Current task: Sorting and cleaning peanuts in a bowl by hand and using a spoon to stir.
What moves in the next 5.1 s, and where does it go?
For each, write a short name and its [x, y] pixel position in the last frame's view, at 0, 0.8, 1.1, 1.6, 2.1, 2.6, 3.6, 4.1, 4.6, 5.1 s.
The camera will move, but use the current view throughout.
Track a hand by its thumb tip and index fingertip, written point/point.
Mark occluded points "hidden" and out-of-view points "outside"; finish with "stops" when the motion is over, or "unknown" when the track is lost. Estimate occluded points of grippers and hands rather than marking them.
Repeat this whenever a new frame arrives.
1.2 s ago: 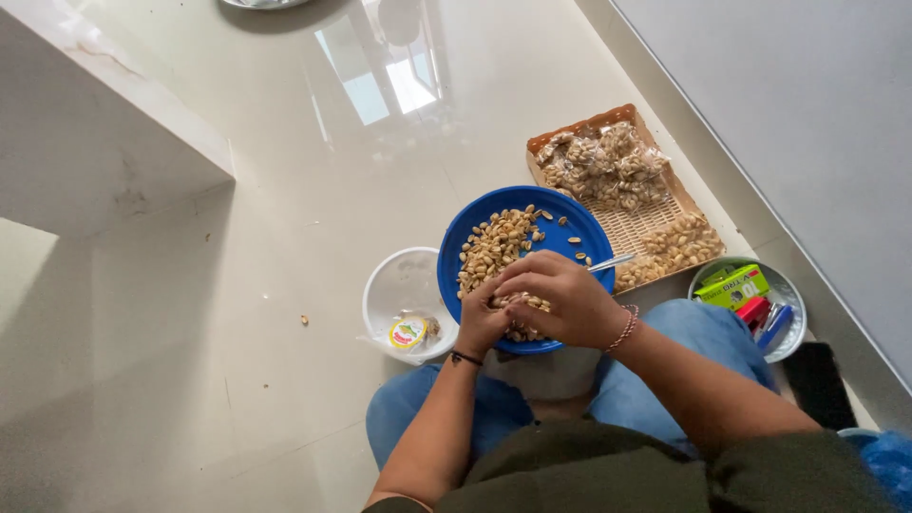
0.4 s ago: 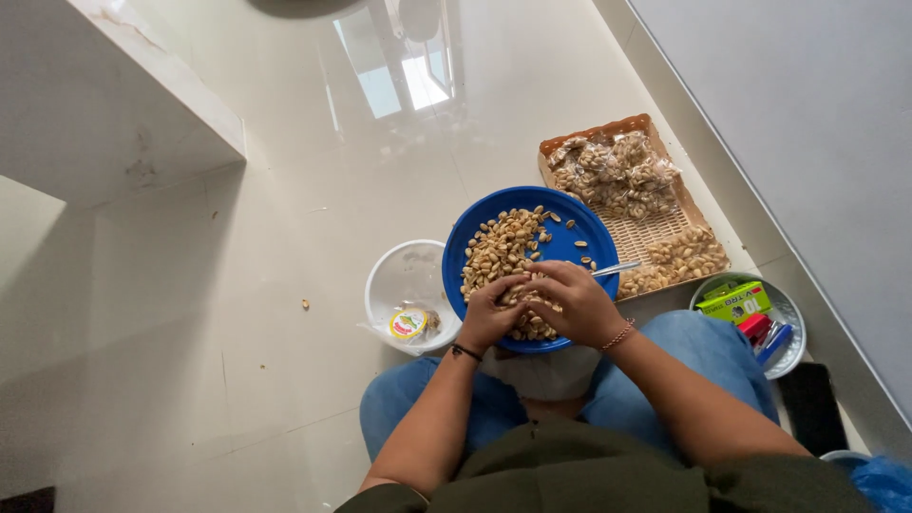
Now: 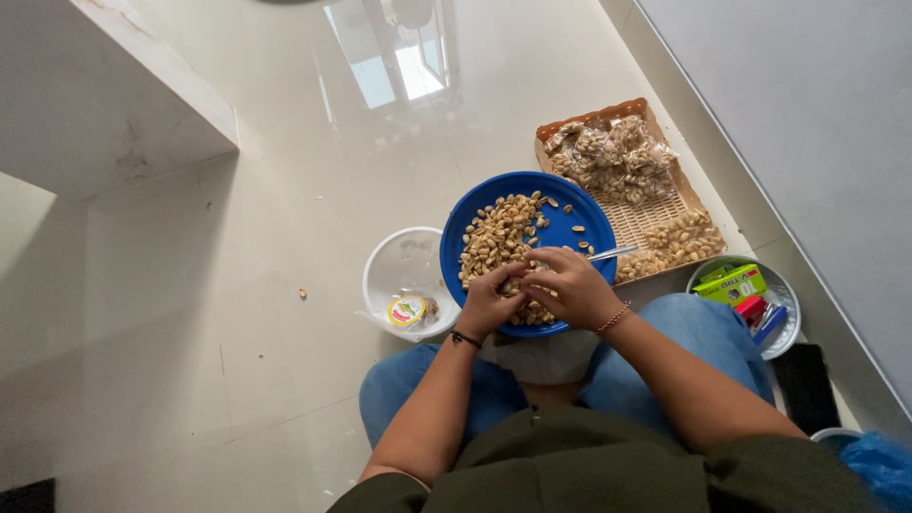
left hand: [531, 289]/[526, 266] [528, 286]/[527, 269] [526, 284]/[524, 269] [529, 288]/[529, 276] [534, 291]/[531, 276] [537, 295]/[531, 278] [531, 294]/[528, 285] [531, 294]/[527, 285] [529, 290]/[526, 278] [525, 286]/[526, 272]
right hand: [528, 288]/[523, 282] [531, 279]/[534, 280] [531, 279]/[534, 278] [533, 278]/[534, 260] [532, 281]/[534, 273] stops

